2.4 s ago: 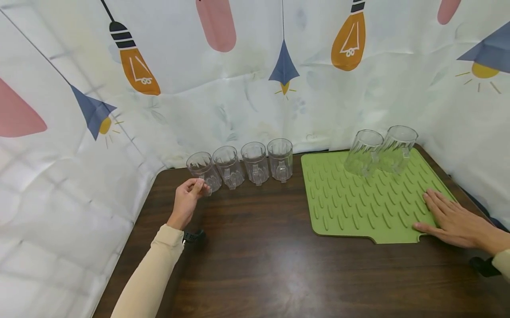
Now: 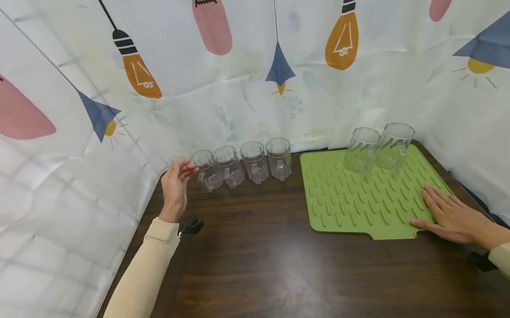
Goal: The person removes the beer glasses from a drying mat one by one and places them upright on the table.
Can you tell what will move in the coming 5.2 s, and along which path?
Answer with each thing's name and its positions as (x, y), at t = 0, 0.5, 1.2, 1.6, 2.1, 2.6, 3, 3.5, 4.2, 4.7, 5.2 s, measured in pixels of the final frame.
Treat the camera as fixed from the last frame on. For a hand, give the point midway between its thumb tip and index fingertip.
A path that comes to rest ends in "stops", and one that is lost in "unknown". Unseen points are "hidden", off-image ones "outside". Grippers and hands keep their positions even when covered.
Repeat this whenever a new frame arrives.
left hand: (173, 159) (212, 151) (278, 153) (310, 157) (336, 163) (348, 164) (359, 160) (366, 162) (368, 163) (366, 167) (365, 168)

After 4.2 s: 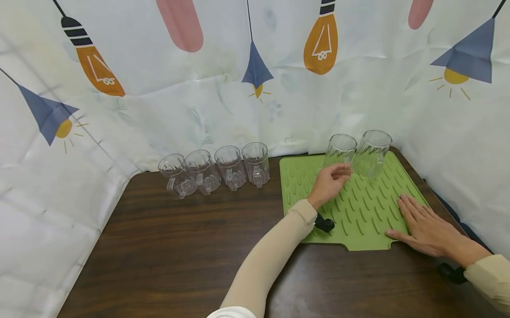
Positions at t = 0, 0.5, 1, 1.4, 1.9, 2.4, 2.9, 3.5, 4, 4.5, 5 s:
clear beer glass with handle: (339, 156) (339, 157) (341, 159) (339, 160) (339, 161) (340, 162) (339, 167) (339, 171) (336, 176) (328, 181) (318, 187)
left hand: (346, 171) (344, 174) (343, 176) (341, 178) (341, 181) (340, 183) (338, 187) (335, 192) (328, 197) (320, 202) (309, 208)

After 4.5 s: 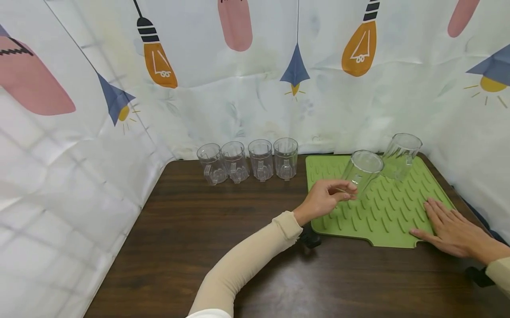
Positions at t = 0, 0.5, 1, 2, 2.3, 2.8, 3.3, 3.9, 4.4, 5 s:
clear beer glass with handle: (360, 174) (350, 179) (340, 184) (323, 188) (321, 188) (322, 187) (316, 183) stops
left hand: (350, 194) (339, 200) (328, 205) (311, 207) (307, 208) (305, 208) (296, 204) (295, 207) (304, 206) (308, 210)

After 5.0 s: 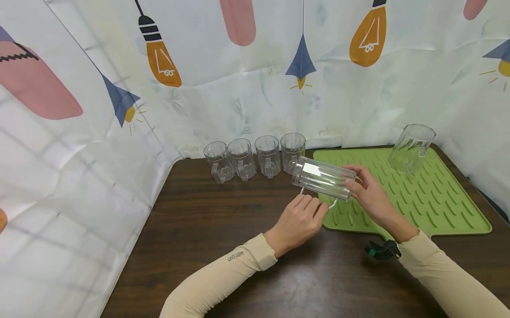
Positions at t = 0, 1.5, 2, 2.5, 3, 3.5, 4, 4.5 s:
clear beer glass with handle: (324, 178) (326, 172) (329, 171) (328, 170) (321, 170) (320, 170) (319, 169) (312, 167)
left hand: (318, 207) (303, 196) (290, 190) (290, 186) (290, 186) (289, 183) (295, 183) (297, 184)
right hand: (337, 174) (342, 173) (345, 169) (342, 168) (335, 170) (335, 170) (335, 166) (353, 163)

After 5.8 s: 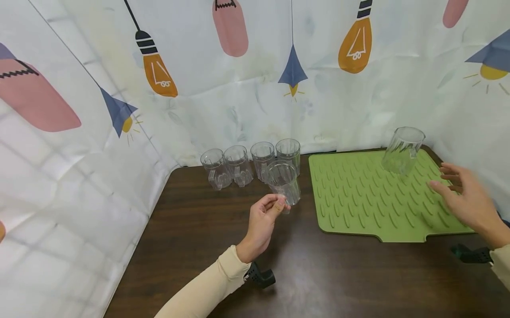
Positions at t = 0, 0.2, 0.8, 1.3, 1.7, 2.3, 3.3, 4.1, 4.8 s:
clear beer glass with handle: (284, 184) (282, 184) (283, 187) (286, 186) (288, 186) (289, 185) (294, 183) stops
left hand: (279, 201) (278, 201) (280, 200) (283, 200) (285, 198) (287, 198) (294, 197) (278, 188) (311, 171)
right hand: (434, 172) (438, 175) (438, 188) (437, 197) (436, 202) unknown

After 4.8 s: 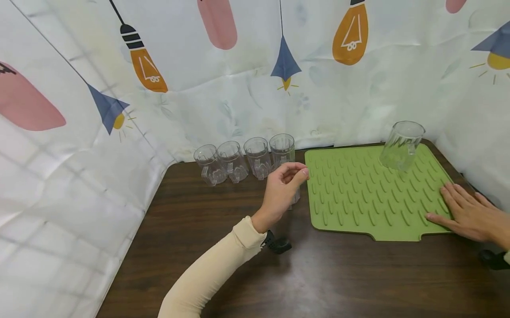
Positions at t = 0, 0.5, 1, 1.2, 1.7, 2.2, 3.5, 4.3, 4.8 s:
left hand: (300, 170) (331, 169) (354, 172) (357, 170) (370, 161) (384, 162) (408, 157) (410, 160) (408, 165)

